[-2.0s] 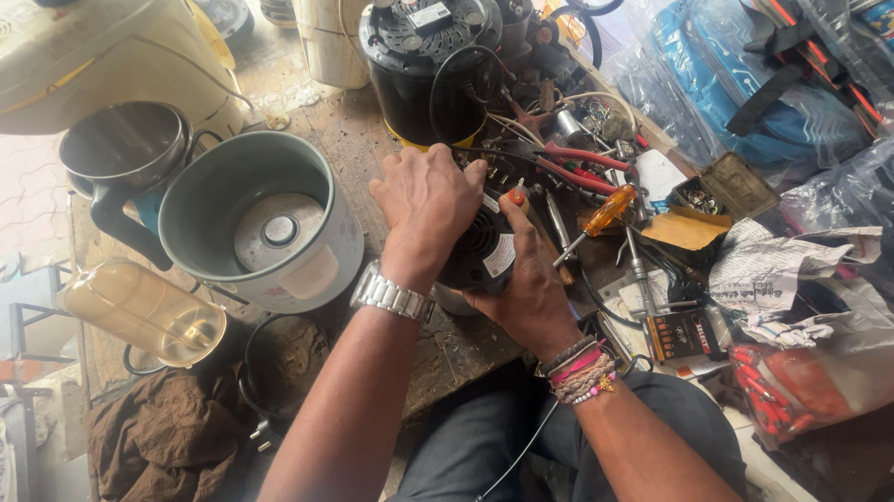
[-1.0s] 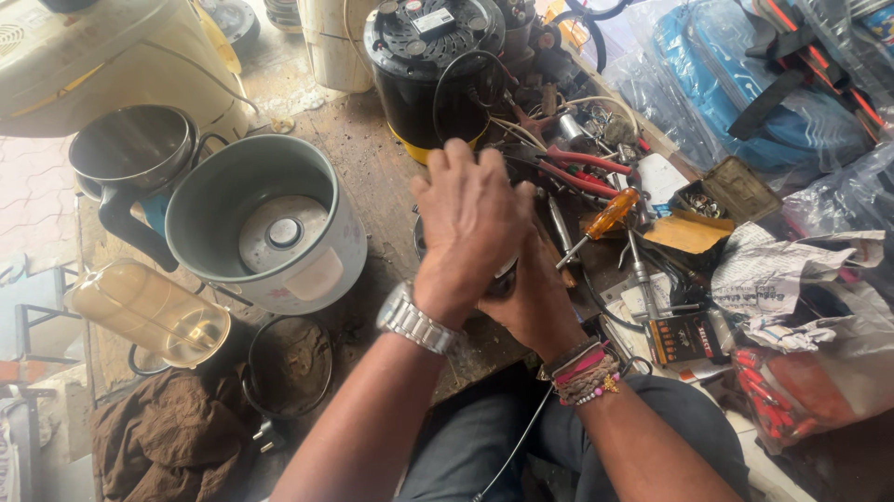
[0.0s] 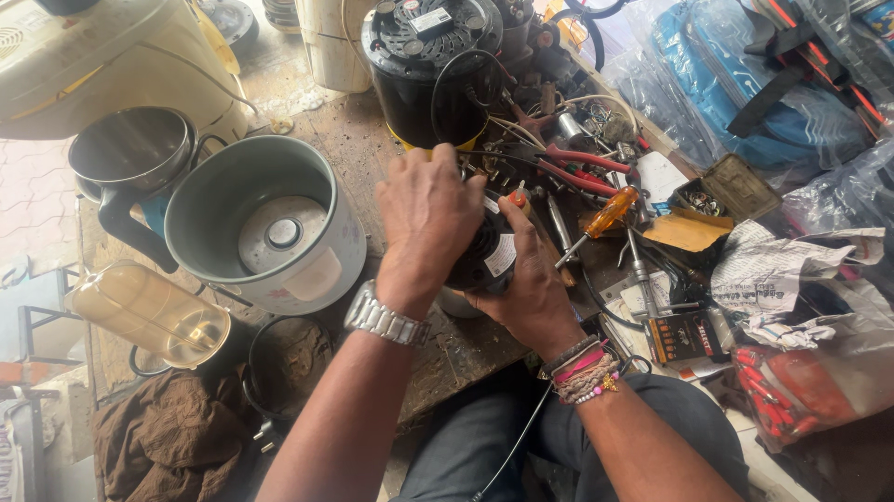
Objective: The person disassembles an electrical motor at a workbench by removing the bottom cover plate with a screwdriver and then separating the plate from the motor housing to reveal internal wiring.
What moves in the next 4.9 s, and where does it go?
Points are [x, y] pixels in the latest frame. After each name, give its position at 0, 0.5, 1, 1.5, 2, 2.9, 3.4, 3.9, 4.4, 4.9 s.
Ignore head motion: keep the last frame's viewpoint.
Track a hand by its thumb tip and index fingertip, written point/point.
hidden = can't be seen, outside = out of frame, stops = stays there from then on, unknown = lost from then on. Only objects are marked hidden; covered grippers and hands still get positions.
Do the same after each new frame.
left hand: [479, 182]/[449, 171] [444, 199]/[417, 206] [447, 187]/[412, 195] [444, 183]/[414, 199] [455, 173]/[415, 202] [485, 157]/[447, 185] [507, 165]/[465, 184] [493, 165]/[459, 175] [484, 155]/[456, 174] [502, 174]/[454, 176]

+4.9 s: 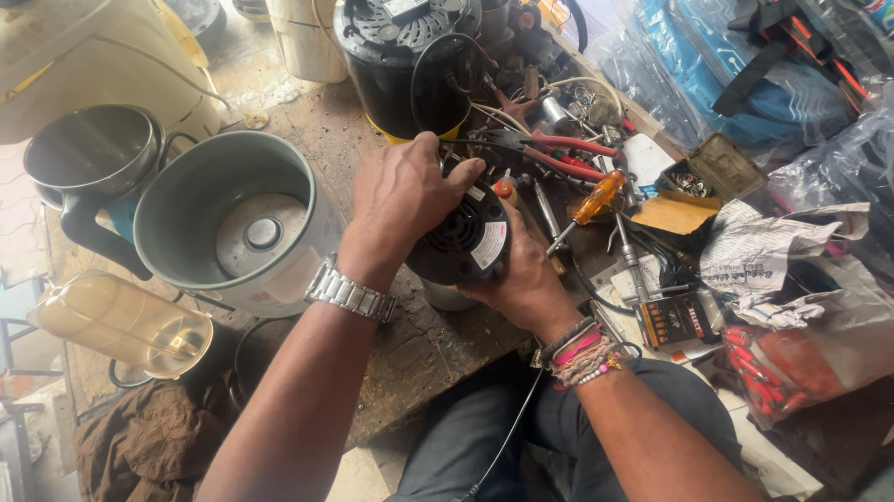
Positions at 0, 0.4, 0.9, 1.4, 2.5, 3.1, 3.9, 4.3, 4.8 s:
round black vented cover plate: [455, 231] [453, 230] [414, 182] [403, 184] [365, 318] [374, 367] [396, 378] stops
left hand: [481, 163]/[433, 167] [470, 172]/[429, 172] [386, 137]/[397, 144] [381, 150]/[399, 156] [353, 255]/[370, 257] [368, 325]/[370, 316] [489, 275]/[440, 218] [490, 280]/[435, 223] [491, 278]/[457, 221]

